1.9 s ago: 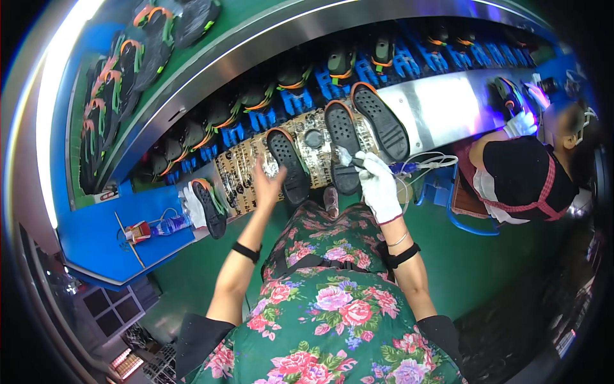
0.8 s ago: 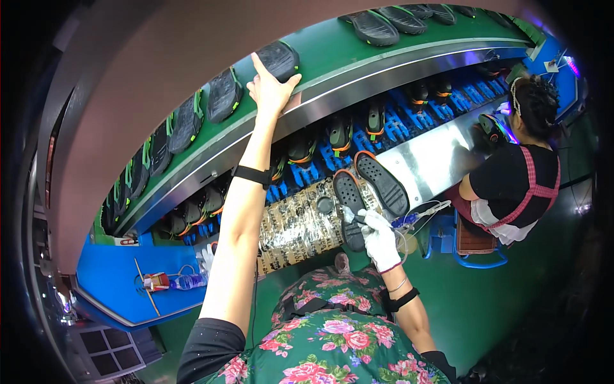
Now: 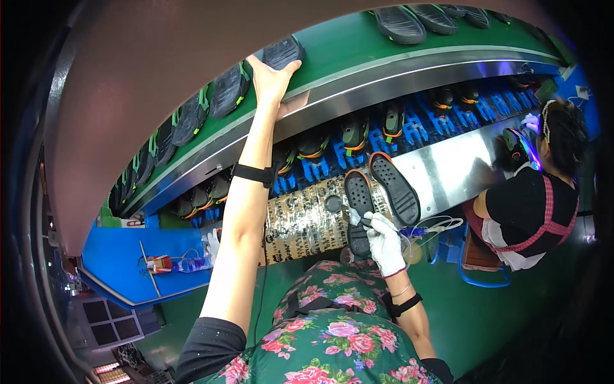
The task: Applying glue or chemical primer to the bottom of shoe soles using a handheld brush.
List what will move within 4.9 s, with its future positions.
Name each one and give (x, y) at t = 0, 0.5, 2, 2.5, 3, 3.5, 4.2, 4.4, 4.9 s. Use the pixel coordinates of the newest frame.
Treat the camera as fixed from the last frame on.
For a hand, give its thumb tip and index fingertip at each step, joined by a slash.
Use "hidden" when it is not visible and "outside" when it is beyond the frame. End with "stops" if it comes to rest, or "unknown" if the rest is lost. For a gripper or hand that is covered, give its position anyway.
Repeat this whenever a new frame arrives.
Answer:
glue brush with feed tube: (363, 221) (363, 224) (367, 218) (298, 240) (285, 238) (292, 197) (284, 212) (272, 221) (283, 227)
black sole with orange-green trim: (228, 91) (225, 86) (261, 253) (314, 261) (291, 239) (318, 234) (299, 228) (301, 215) (297, 224)
left hand: (304, 63)/(243, 46) (237, 99)/(188, 91) (222, 205)/(226, 199) (284, 236)/(328, 247) (257, 227)/(298, 219) (276, 235)/(324, 221) (270, 233)/(315, 219) (275, 229)/(322, 221) (276, 226)/(319, 222)
right hand: (375, 222)/(374, 215) (376, 224)/(376, 217) (379, 220)/(377, 212) (314, 248)/(312, 233) (297, 252)/(295, 239) (300, 239)/(286, 225) (300, 258)/(287, 241) (293, 258)/(279, 243) (296, 260)/(287, 247)

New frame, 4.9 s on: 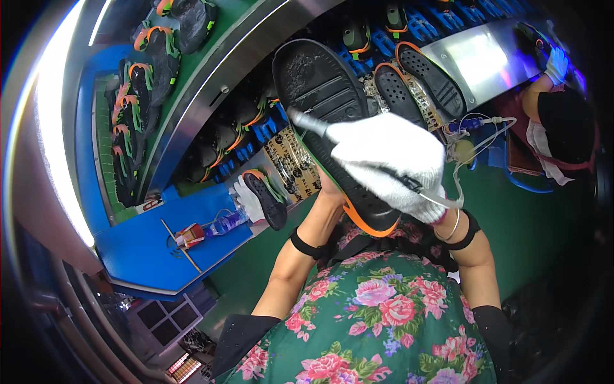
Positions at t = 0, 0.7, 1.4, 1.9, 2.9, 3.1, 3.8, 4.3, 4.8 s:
glue brush with feed tube: (324, 130) (343, 136) (352, 157) (348, 177) (362, 178) (367, 176) (368, 177) (360, 179) (367, 193)
black sole with orange-green trim: (334, 134) (335, 129) (326, 120) (315, 106) (313, 98) (312, 94) (301, 89) (311, 86) (313, 92)
left hand: (309, 142)/(360, 126) (308, 132)/(358, 120) (298, 129)/(367, 126) (286, 127)/(356, 114) (293, 112)/(353, 107) (292, 110)/(351, 102) (267, 104)/(348, 93) (294, 98)/(351, 91) (264, 105)/(353, 91)
right hand: (354, 171)/(338, 155) (367, 182)/(351, 164) (373, 199)/(364, 186) (378, 209)/(367, 199) (388, 210)/(381, 197) (391, 209)/(384, 196) (390, 212)/(380, 202) (381, 218)/(372, 207) (394, 208)/(390, 196)

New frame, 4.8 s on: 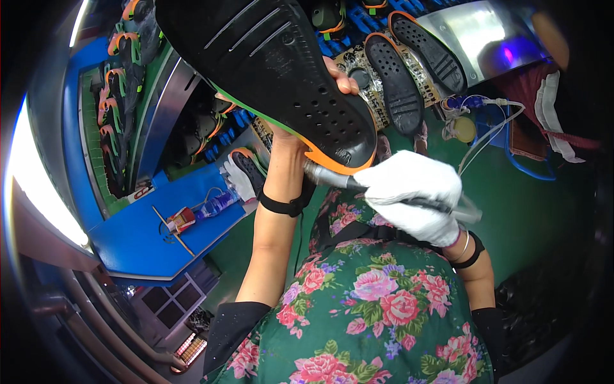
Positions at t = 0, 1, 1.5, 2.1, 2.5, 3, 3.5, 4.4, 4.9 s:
glue brush with feed tube: (343, 180) (341, 204) (345, 194) (377, 132) (360, 142) (353, 99) (341, 85) (334, 147) (352, 135)
black sole with orange-green trim: (278, 69) (344, 93) (376, 104) (344, 108) (344, 126) (344, 110) (355, 109) (325, 66) (306, 64)
left hand: (227, 89)/(325, 64) (279, 72)/(361, 71) (325, 63)/(376, 82) (323, 101)/(357, 98) (343, 139)/(342, 118) (297, 128)/(361, 96) (317, 128)/(369, 107) (291, 91)/(367, 61) (268, 84)/(342, 35)
right hand: (376, 197)/(370, 185) (378, 223)/(360, 218) (378, 218)/(361, 216) (395, 153)/(389, 137) (386, 172)/(380, 163) (387, 154)/(373, 141) (383, 147)/(366, 126) (375, 171)/(369, 164) (372, 190)/(356, 179)

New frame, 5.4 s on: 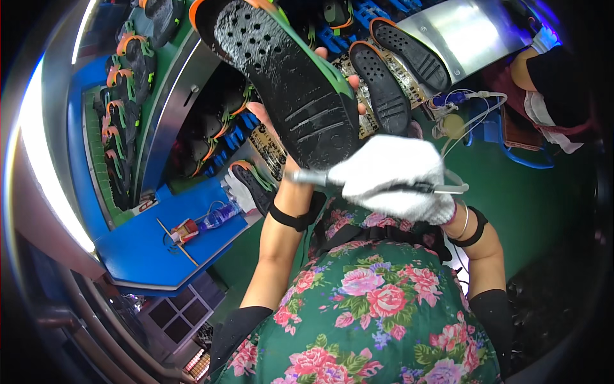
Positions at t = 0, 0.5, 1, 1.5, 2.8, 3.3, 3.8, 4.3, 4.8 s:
glue brush with feed tube: (324, 179) (325, 155) (330, 196) (331, 179) (393, 131) (375, 126) (376, 117) (382, 104) (381, 104)
black sole with orange-green trim: (286, 82) (314, 82) (365, 86) (365, 85) outside stops
left hand: (240, 100)/(320, 48) (245, 89)/(331, 50) (295, 90)/(326, 87) (301, 88)/(336, 86) (286, 28)/(309, 14) outside outside unknown
right hand: (358, 192)/(348, 180) (355, 191)/(337, 183) (362, 218)/(345, 217) (363, 204)/(353, 196) (402, 133)/(398, 122) (386, 127)/(380, 118) (385, 118)/(380, 109) (390, 106)/(385, 96) (388, 105)/(382, 97)

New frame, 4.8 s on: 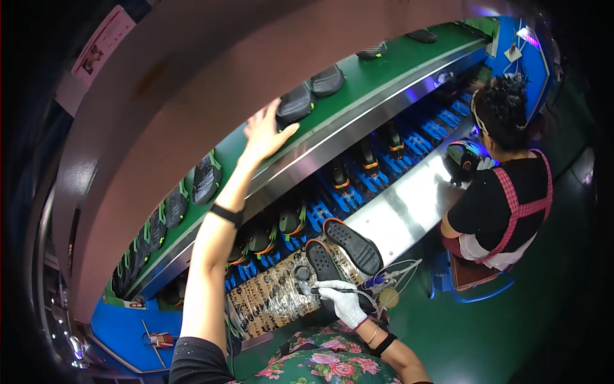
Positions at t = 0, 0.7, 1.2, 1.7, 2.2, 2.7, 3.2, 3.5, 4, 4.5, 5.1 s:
black sole with orange-green trim: (294, 104) (322, 78) (348, 77) stops
left hand: (295, 130)/(276, 104) (327, 104)/(326, 95) (333, 144)/(327, 111) (269, 198)/(262, 172) (286, 182)/(272, 152) (278, 151)/(266, 132) (263, 164)/(255, 147) (267, 175)/(256, 160) (273, 180)/(255, 163) (286, 175)/(265, 147) (282, 167)/(267, 148)

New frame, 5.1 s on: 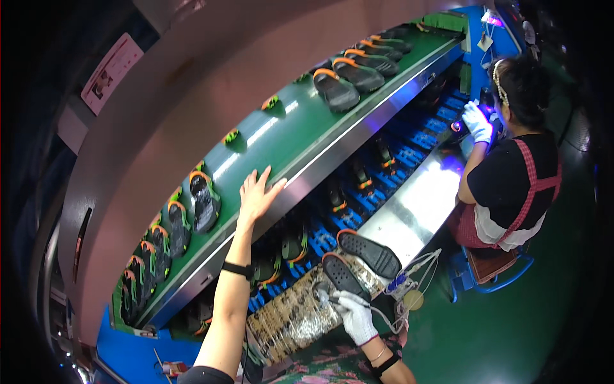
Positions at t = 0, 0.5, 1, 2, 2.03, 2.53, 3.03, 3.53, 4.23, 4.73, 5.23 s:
black sole with orange-green trim: (335, 89) (335, 89) (335, 89) (335, 89) (339, 92) (326, 110) (281, 153) (292, 149) (286, 149) (289, 149) (295, 142)
left hand: (285, 184)/(267, 168) (285, 185)/(266, 168) (283, 183)/(266, 169) (350, 124)/(332, 108) (350, 120)/(332, 109) (314, 136)/(304, 128) (248, 180)/(243, 179) (269, 180)/(261, 177) (262, 179)/(256, 176) (265, 178)/(256, 178) (286, 172)/(272, 174)
right hand: (343, 301)/(342, 295) (342, 302)/(341, 296) (342, 303)/(341, 298) (348, 299)/(347, 292) (349, 299)/(348, 292) (351, 293)/(350, 286) (343, 302)/(341, 296) (345, 307)/(342, 300) (347, 298)/(344, 291) stops

